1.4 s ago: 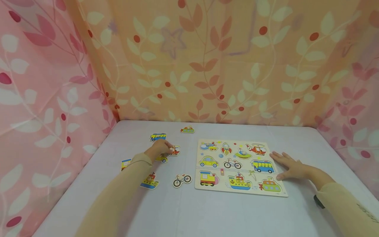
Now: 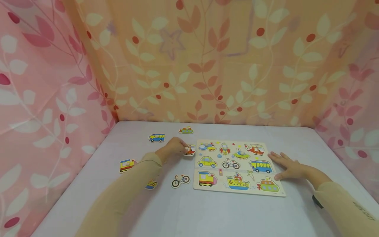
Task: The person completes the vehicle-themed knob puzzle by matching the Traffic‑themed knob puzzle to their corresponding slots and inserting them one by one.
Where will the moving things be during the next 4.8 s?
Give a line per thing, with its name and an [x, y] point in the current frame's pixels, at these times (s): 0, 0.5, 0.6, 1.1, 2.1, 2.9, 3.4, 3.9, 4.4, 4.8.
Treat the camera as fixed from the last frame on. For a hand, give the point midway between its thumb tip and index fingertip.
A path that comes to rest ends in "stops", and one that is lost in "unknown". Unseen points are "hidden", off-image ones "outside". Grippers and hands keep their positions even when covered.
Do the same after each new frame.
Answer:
red helicopter puzzle piece: [188, 151] [202, 151] [206, 151] [218, 151] [239, 153] [254, 152] [256, 151] stops
left hand: [187, 151] [201, 151] [204, 151] [216, 151] [238, 153] [253, 152] [254, 151] stops

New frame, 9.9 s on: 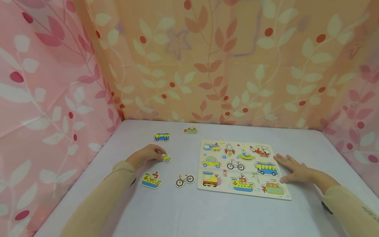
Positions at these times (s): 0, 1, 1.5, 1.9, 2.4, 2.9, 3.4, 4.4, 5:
yellow car puzzle piece: [163, 158] [164, 158] [167, 158] [170, 159] [177, 161] [185, 163] [191, 164] [205, 165] [211, 163]
left hand: [163, 157] [162, 157] [165, 157] [169, 159] [176, 161] [184, 163] [190, 164] [203, 165] [209, 164]

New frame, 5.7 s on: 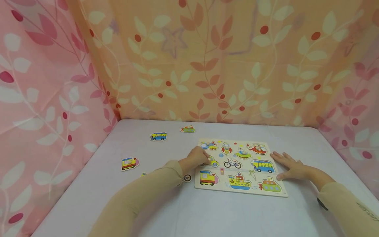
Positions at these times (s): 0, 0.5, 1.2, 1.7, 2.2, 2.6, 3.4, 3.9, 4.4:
bicycle puzzle piece: [185, 179] [185, 179] [185, 179] [185, 179] [182, 179] [182, 179] [191, 169] [200, 168] [206, 169]
left hand: [209, 162] [208, 162] [184, 159] [181, 173] [181, 181] [181, 180] [189, 171] [199, 170] [206, 170]

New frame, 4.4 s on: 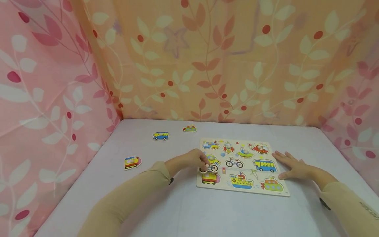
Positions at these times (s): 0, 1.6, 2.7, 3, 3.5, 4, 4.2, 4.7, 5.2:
bicycle puzzle piece: [208, 168] [233, 165] stops
left hand: [208, 169] [232, 165] unknown

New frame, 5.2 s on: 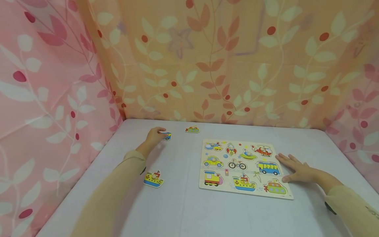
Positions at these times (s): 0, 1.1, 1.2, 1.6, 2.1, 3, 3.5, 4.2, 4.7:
blue and yellow bus puzzle piece: [166, 136] [164, 136] [165, 136] [165, 136] [166, 136] [171, 144] [178, 147] [190, 153] [200, 157]
left hand: [165, 132] [162, 135] [162, 136] [163, 136] [163, 136] [168, 143] [175, 147] [187, 153] [198, 158]

